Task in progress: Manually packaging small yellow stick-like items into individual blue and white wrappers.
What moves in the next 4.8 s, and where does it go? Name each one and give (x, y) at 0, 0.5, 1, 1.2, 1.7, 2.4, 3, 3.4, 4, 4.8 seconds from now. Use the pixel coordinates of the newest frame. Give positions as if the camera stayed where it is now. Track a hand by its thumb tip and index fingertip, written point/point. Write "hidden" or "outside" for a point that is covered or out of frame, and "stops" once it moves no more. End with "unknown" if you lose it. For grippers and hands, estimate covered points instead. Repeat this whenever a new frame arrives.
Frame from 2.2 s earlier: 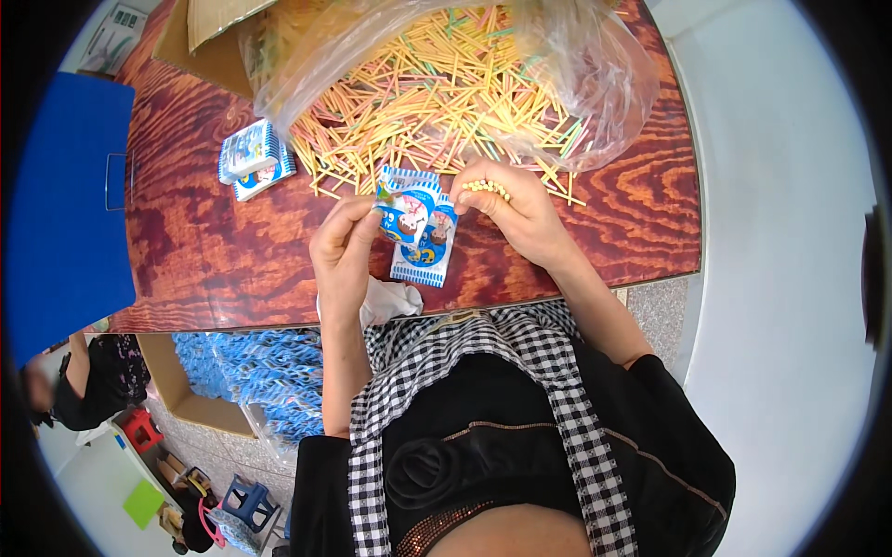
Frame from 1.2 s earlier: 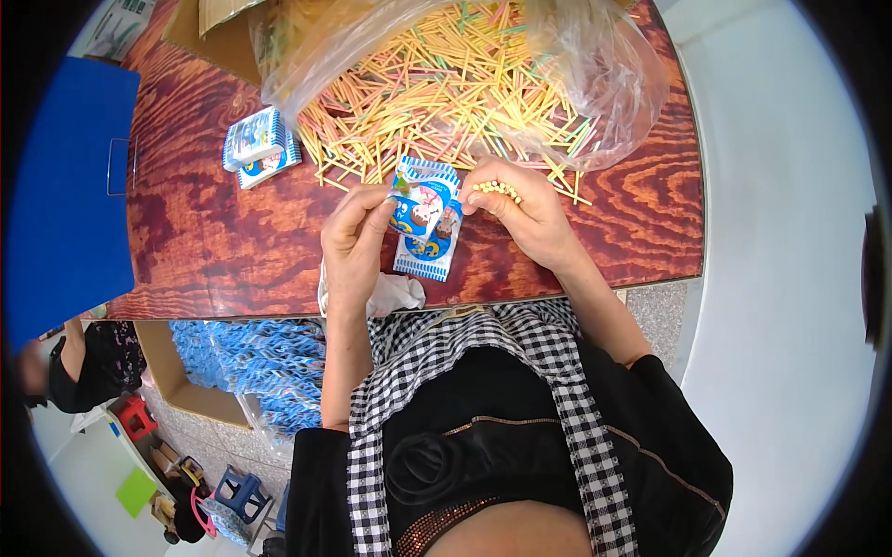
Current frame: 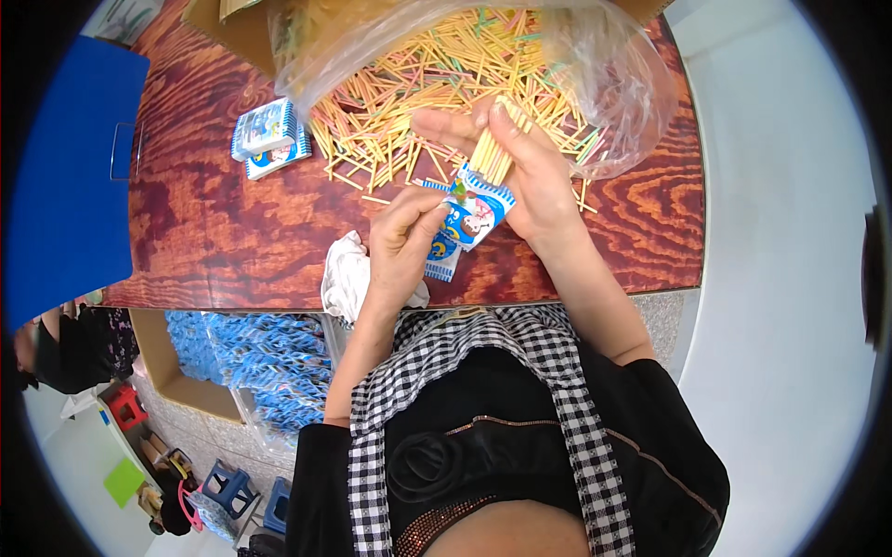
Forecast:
blue and white wrapper: (477, 207) (461, 199) (421, 196) (414, 198) (278, 182) (278, 166) stops
blue and white wrapper: (442, 251) (442, 251) (442, 251) (442, 251) (442, 251) (436, 229) (394, 169) (480, 77) (425, 106) (535, 224)
bunch of yellow sticks: (499, 143) (474, 172) hidden hidden hidden hidden hidden hidden hidden hidden
bunch of yellow sticks: hidden hidden hidden hidden hidden (426, 77) (501, 109) (494, 161) (513, 107) (515, 142)
left hand: (444, 211)/(448, 202) (428, 203)/(429, 190) (406, 195)/(399, 181) (407, 199)/(399, 188) (269, 164)/(271, 159) (422, 230)/(406, 224) (380, 171)/(395, 163) (446, 77)/(462, 76) (418, 114)/(441, 101) (501, 206)/(499, 200)
right hand: (508, 102)/(483, 124) (503, 130)/(432, 159) (443, 183)/(437, 163) (438, 192)/(430, 183) (425, 199)/(420, 187) (437, 87)/(440, 78) (494, 82)/(483, 94) (469, 128)/(462, 140) (490, 104)/(483, 101) (484, 147)/(462, 143)

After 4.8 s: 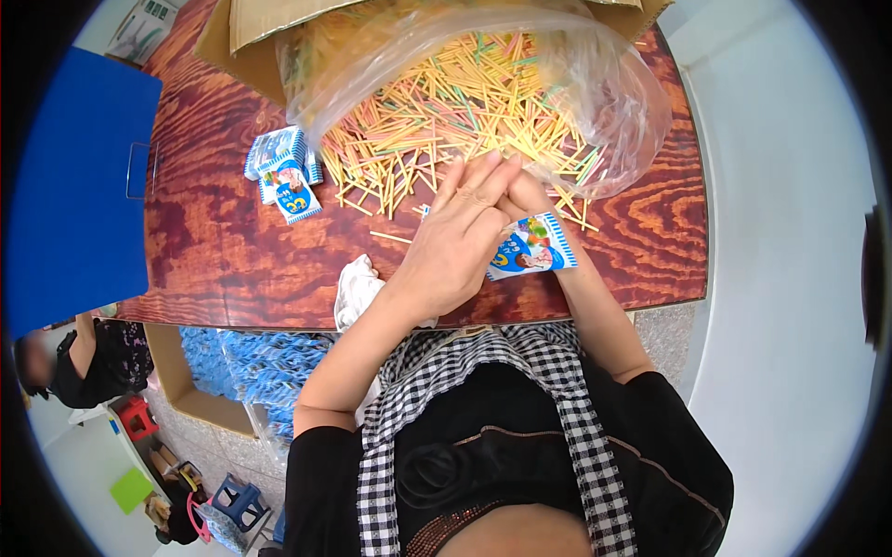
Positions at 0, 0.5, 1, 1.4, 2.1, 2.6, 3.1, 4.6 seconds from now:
blue and white wrapper: (527, 246) (377, 216) (436, 217) (436, 247) (503, 295) (408, 248) (418, 254) (460, 251)
bunch of yellow sticks: (510, 167) (511, 192) (503, 188) (500, 203) (495, 209) (491, 213) (493, 212) (489, 184)
left hand: (499, 230)/(496, 225) (365, 221)/(373, 217) (436, 214)/(462, 204) (415, 233)/(431, 221) (460, 279)/(461, 277) (393, 244)/(401, 237) (405, 235)/(417, 234) (443, 236)/(449, 230)
right hand: (483, 173)/(462, 170) (486, 196)/(481, 197) (479, 187)/(472, 182) (474, 204)/(463, 200) (468, 221)/(461, 217) (470, 218)/(460, 217) (472, 217)/(465, 215) (495, 151)/(472, 169)

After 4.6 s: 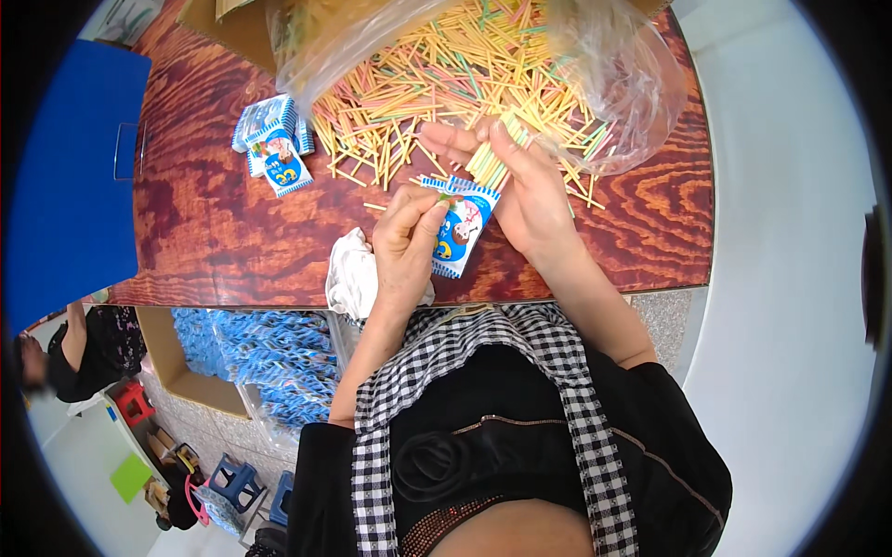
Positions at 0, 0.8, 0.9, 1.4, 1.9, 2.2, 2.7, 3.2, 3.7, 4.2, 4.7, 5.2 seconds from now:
blue and white wrapper: (463, 224) (468, 236) (465, 230) (435, 212) (418, 202) (301, 202) (270, 168) stops
blue and white wrapper: (421, 259) (421, 259) (421, 259) (421, 259) (421, 259) (421, 259) (421, 259) (443, 219) (440, 232) stops
bunch of yellow sticks: (498, 153) (488, 180) (483, 181) hidden hidden hidden hidden hidden hidden hidden hidden hidden
large clear plastic bag: (479, 70) (479, 70) (479, 70) (479, 70) (479, 70) (479, 70) (479, 70) (479, 70) (479, 70) (471, 57) (474, 50) (476, 42)
left hand: (444, 209)/(450, 202) (448, 215)/(454, 204) (444, 211)/(450, 197) (418, 202)/(417, 187) (403, 214)/(395, 200) (282, 188)/(275, 183) (405, 228)/(381, 213) (414, 232)/(408, 230) (411, 236)/(396, 201) (421, 79)/(411, 36) (409, 18)/(402, 1) outside
right hand: (505, 119)/(479, 137) (484, 178)/(460, 178) (494, 172)/(454, 161) (458, 191)/(450, 173) (433, 213)/(406, 186) (411, 217)/(394, 187) (504, 132)/(496, 124) (584, 58)/(586, 29) (570, 48)/(574, 25) outside outside outside

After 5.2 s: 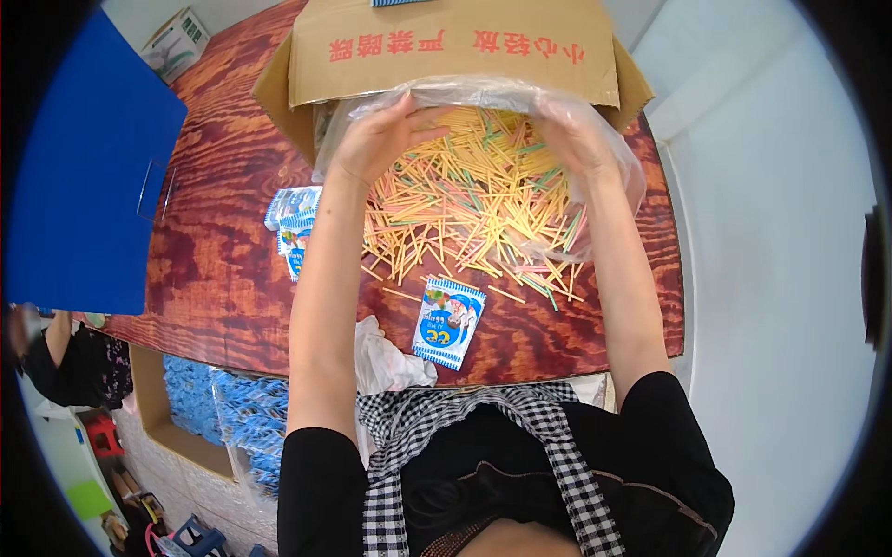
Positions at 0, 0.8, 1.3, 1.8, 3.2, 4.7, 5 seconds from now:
blue and white wrapper: (447, 322) (446, 319) (445, 307) (453, 295) (418, 288) (399, 307) (389, 310)
bunch of yellow sticks: hidden hidden (485, 123) (502, 183) (467, 275) (473, 291) (474, 292)
left hand: (406, 91)/(429, 78) (429, 321)/(414, 319) (425, 301)/(417, 303) (429, 287)/(428, 289) (408, 288)/(432, 282) (381, 302)/(388, 301) (374, 307)/(386, 310)
right hand: (548, 99)/(527, 76) (464, 137)/(458, 123) (482, 136)/(477, 132) (494, 180)/(481, 185) (453, 280)/(445, 267) (450, 292)/(447, 288) (452, 294)/(448, 290)

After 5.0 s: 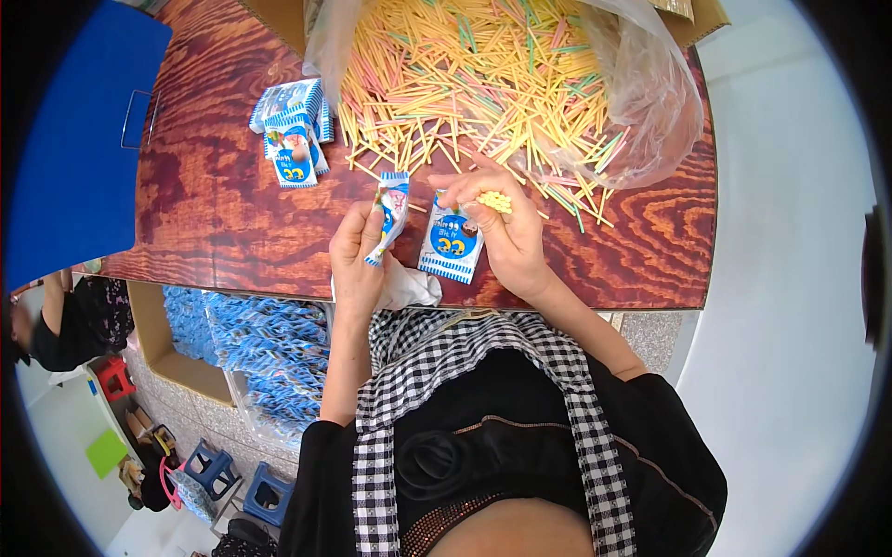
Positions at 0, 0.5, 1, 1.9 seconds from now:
blue and white wrapper: (389, 217) (391, 240) (407, 225) (458, 231)
bunch of yellow sticks: (495, 202) (497, 200) (498, 199) (497, 170)
left hand: (375, 212)/(388, 216) (381, 228)/(381, 212) (382, 225)/(385, 216) (438, 225)/(440, 218)

